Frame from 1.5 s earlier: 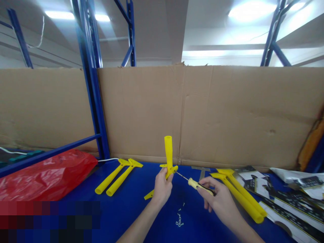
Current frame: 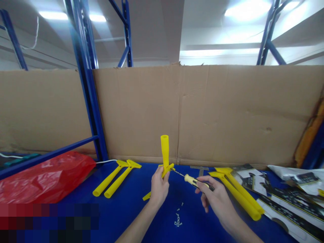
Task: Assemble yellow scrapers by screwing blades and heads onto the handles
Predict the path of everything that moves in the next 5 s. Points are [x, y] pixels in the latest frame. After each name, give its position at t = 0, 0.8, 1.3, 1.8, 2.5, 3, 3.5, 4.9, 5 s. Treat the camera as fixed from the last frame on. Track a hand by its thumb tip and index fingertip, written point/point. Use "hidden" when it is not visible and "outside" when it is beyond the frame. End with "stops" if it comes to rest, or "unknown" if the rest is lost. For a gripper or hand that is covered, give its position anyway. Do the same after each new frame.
assembled yellow scraper: [166, 155] [155, 153] [170, 153] [184, 165] [209, 172] [228, 176] hidden [236, 185] [236, 185]
black and cream screwdriver: [194, 182] [195, 184] [193, 189] stops
yellow scraper handle: [120, 180] [120, 180] [120, 180] [120, 180] [120, 180] [120, 180] [125, 179] [165, 168] [165, 166]
metal scraper blade: [201, 173] [201, 173] [201, 173] [201, 173] [201, 173] [201, 173] [201, 173] [204, 178] [206, 179]
left hand: [170, 170]/[171, 169] [165, 167]/[159, 165] [165, 163]/[164, 165] [170, 161]/[171, 166] [151, 164]/[152, 167] [135, 174]/[135, 171] [134, 175]/[134, 169] [163, 169]/[165, 165] [163, 167]/[164, 163]
right hand: [197, 179]/[197, 180] [197, 183]/[196, 177] [200, 192]/[193, 183] [197, 182]/[198, 167] [217, 178]/[210, 171] [235, 181]/[231, 176] [220, 177]/[213, 172] [206, 184]/[205, 185] [211, 185]/[205, 182]

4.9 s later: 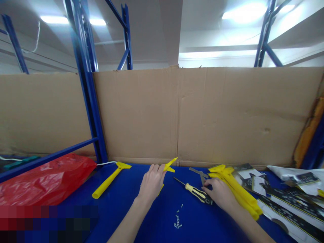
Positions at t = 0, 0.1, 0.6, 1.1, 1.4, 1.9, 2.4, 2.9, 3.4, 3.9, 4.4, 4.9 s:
yellow scraper handle: [164, 169] [165, 168] [164, 173] [164, 176] [169, 183] [173, 194] [177, 198] [179, 199] [182, 202] [186, 205] [186, 205] [189, 205]
metal scraper blade: [204, 179] [205, 180] [208, 181] [205, 175] [202, 181] [194, 179] [193, 174] [190, 167] [186, 173] [187, 173] [185, 174] [183, 172]
metal scraper blade: [198, 172] [198, 173] [196, 179] stops
left hand: [163, 171]/[164, 167] [162, 169]/[164, 165] [168, 173]/[164, 167] [167, 166]/[168, 170] [177, 171]/[172, 172] [183, 176]/[178, 178] [185, 180]/[178, 180] [187, 182]/[180, 182] [191, 184]/[184, 185] [196, 189]/[186, 186] [183, 170]/[183, 178] [180, 169]/[180, 172]
right hand: [206, 185]/[205, 186] [211, 186]/[205, 183] [218, 185]/[211, 181] [210, 178]/[206, 177] [203, 178]/[200, 178] [197, 181]/[192, 174] [195, 173]/[191, 165] [194, 169]/[191, 165] [191, 175]/[183, 172] [189, 172]/[187, 171] [187, 173]/[186, 174] [187, 173]/[185, 175]

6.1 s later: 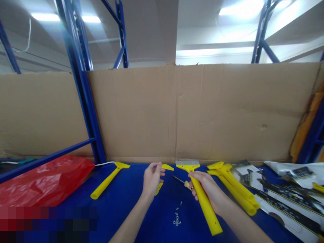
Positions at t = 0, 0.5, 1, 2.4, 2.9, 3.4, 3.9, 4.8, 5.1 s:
yellow scraper handle: [201, 196] [210, 190] [209, 193] [205, 199] stops
metal scraper blade: [187, 163] [196, 160] [194, 162] [187, 166] stops
yellow scraper head plate: [158, 188] [158, 187] [158, 187] [153, 158] [174, 183] [176, 183] [174, 183] [161, 162] [158, 160]
left hand: [161, 162]/[162, 165] [164, 178]/[165, 177] [153, 189]/[157, 184] [155, 157]/[152, 159] [157, 163]/[155, 162] [171, 180]/[175, 177] [172, 186]/[170, 182] [160, 165]/[159, 159] [155, 161]/[154, 156]
right hand: [189, 173]/[191, 176] [198, 170]/[199, 172] [196, 171]/[198, 173] [191, 176]/[192, 179] [191, 175]/[192, 177] [190, 175]/[193, 178] [190, 176]/[191, 178] stops

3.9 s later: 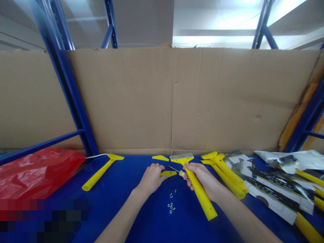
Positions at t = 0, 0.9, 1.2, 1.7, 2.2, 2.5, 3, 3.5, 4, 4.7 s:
yellow scraper head plate: [168, 173] [155, 153] [152, 151] [148, 153] [158, 155] [167, 153] [179, 158] [181, 162] stops
left hand: [166, 176]/[164, 172] [155, 156]/[153, 151] [149, 152]/[148, 147] [146, 145]/[148, 146] [159, 154]/[159, 151] [167, 152]/[166, 151] [177, 156]/[178, 157] [179, 159]/[177, 157] [180, 161]/[176, 155] [170, 203]/[172, 202]

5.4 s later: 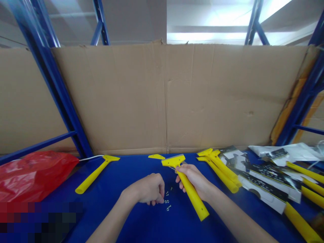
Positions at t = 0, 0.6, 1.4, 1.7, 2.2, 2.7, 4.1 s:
small metal nut: [164, 201] [165, 162] [166, 164] [167, 163] [167, 163] [167, 163] hidden
left hand: [162, 200]/[162, 201] [164, 162]/[165, 164] [162, 167]/[168, 160] [163, 168]/[168, 165] [165, 170]/[170, 161] [163, 168]/[168, 165] [164, 167]/[166, 165]

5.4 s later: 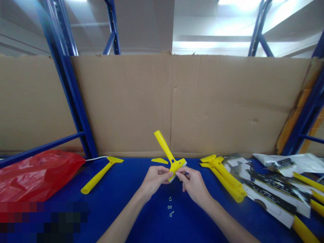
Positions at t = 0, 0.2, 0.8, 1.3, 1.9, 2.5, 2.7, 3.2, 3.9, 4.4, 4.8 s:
yellow scraper handle: [167, 151] [169, 151] [164, 154] [164, 156] [159, 156] [154, 155] [153, 156] [187, 204] [195, 200] stops
metal scraper blade: [179, 171] [180, 170] [182, 169] [184, 167] [175, 182] [174, 176] [174, 176] [160, 166] [160, 166] hidden hidden
yellow scraper head plate: [177, 168] [179, 168] [178, 167] [177, 169] [174, 166] [170, 164] [170, 164] [175, 178] [174, 174] [169, 175] [166, 184]
left hand: [177, 173]/[172, 174] [178, 176]/[174, 176] [179, 179]/[173, 178] [179, 184]/[173, 181] [177, 179]/[170, 177] [169, 174]/[167, 174] [169, 173]/[167, 174] [167, 181]/[169, 180] [170, 184]/[168, 176] [171, 177]/[170, 179] [168, 182]/[164, 187]
right hand: [177, 173]/[175, 176] [176, 173]/[175, 177] [175, 176]/[174, 180] [175, 177]/[174, 181] [178, 170]/[180, 171] [175, 186]/[175, 189] [175, 182]/[174, 185] [178, 171]/[175, 181] [178, 181]/[174, 178] [182, 176]/[178, 173] [183, 175]/[179, 172]

